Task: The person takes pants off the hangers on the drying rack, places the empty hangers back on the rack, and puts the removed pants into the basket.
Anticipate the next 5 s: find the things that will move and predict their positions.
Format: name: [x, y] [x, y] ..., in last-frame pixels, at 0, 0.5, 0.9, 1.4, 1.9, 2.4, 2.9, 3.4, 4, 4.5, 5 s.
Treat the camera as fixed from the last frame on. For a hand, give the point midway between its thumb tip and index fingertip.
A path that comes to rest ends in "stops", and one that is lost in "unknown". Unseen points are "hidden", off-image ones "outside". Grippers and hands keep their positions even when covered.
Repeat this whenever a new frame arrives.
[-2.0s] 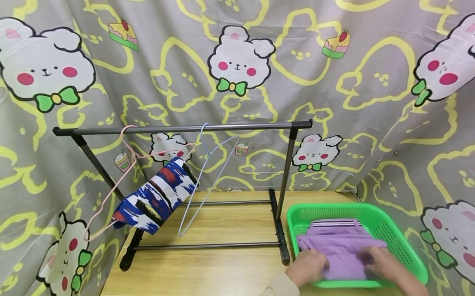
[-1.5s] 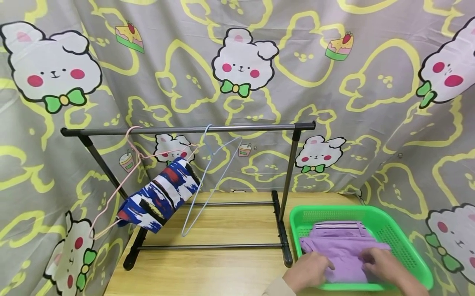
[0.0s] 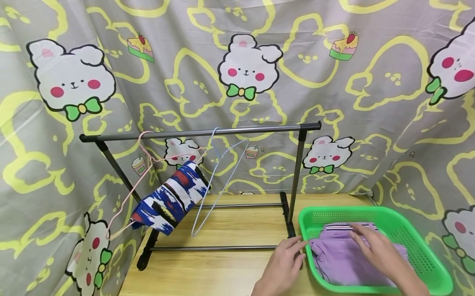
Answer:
left hand: [308, 250] [288, 242] [275, 234] [262, 224] [244, 215] [215, 201] [184, 199] [170, 202] [149, 200] [137, 195] [135, 192]
right hand: [351, 230] [340, 222] [335, 215] [331, 209] [323, 203] [305, 183] [286, 167] [277, 143] [265, 131] [264, 127] [268, 125]

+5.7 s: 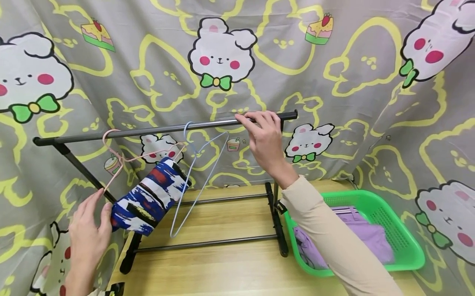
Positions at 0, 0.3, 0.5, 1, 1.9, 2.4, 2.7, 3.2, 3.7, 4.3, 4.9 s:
left hand: [101, 197] [98, 200] [99, 203] [103, 219] [100, 228] [99, 229] [97, 229] [93, 231] [94, 230] [91, 233] [82, 239]

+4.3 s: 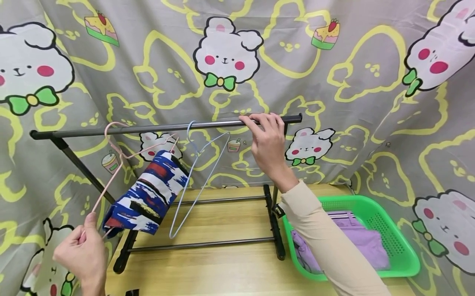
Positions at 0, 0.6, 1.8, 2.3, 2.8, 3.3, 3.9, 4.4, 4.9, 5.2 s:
blue, white and red patterned pants: [149, 196] [146, 198] [150, 223] [158, 224] [164, 224] [175, 226] [186, 227] [195, 232] [203, 233] [207, 232]
pink hanger: [125, 175] [123, 177] [136, 200] [145, 201] [153, 202] [164, 204] [176, 205] [188, 209] [198, 209] [203, 208]
left hand: [89, 232] [80, 238] [87, 258] [97, 257] [110, 255] [118, 255] [127, 254] [140, 255] [148, 253] [153, 250]

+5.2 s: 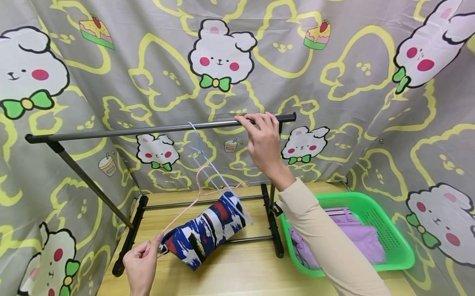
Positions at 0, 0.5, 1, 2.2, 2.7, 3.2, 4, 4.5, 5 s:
blue, white and red patterned pants: [205, 231] [213, 235] [218, 236] [223, 243] [225, 243] [225, 242] [227, 238] [225, 242] [226, 246]
pink hanger: [200, 208] [210, 212] [217, 212] [226, 217] [228, 218] [228, 216] [228, 212] [232, 214] [233, 217]
left hand: [152, 250] [160, 249] [166, 249] [169, 251] [169, 250] [169, 249] [170, 244] [172, 245] [174, 245]
right hand: [245, 121] [243, 121] [243, 121] [246, 130] [262, 158] [270, 188] [260, 218] [246, 229] [245, 230]

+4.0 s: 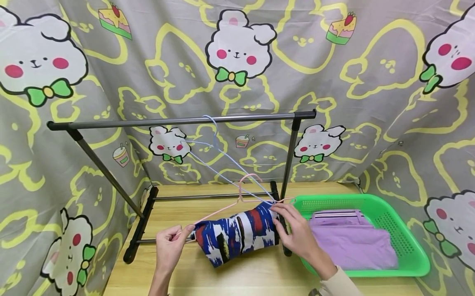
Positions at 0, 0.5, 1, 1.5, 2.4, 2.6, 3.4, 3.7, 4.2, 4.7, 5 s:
blue, white and red patterned pants: [238, 234] [237, 239] [237, 242] [238, 243] [237, 248] [235, 248] [236, 251] [238, 252] [238, 251] [235, 249] [234, 250]
pink hanger: [240, 209] [244, 210] [246, 214] [246, 213] [245, 217] [244, 216] [250, 221] stops
left hand: [182, 238] [184, 238] [186, 239] [190, 237] [201, 233] [198, 231] [199, 230] [199, 232] [203, 234] stops
right hand: [273, 216] [257, 226] [256, 228] [258, 228] [256, 235] [255, 236] [253, 238] [254, 238] [258, 236] [255, 236] [255, 236]

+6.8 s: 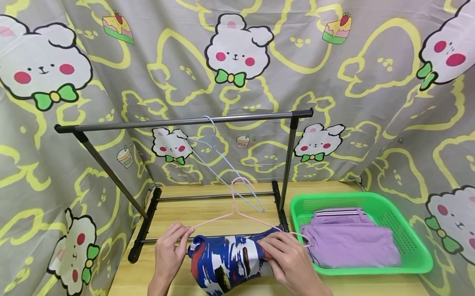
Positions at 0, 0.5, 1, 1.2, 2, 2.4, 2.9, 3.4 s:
blue, white and red patterned pants: [232, 261] [230, 260] [233, 262] [235, 262] [268, 250] [282, 248] [296, 242] [302, 238]
pink hanger: [235, 222] [240, 223] [234, 221] [232, 221] [213, 221] [204, 224] [183, 214] [164, 205]
left hand: [192, 232] [197, 234] [190, 233] [189, 232] [170, 236] [159, 243] [136, 242] [124, 240]
right hand: [262, 249] [260, 248] [268, 256] [274, 258] [305, 249] [320, 248] [334, 245] [340, 241]

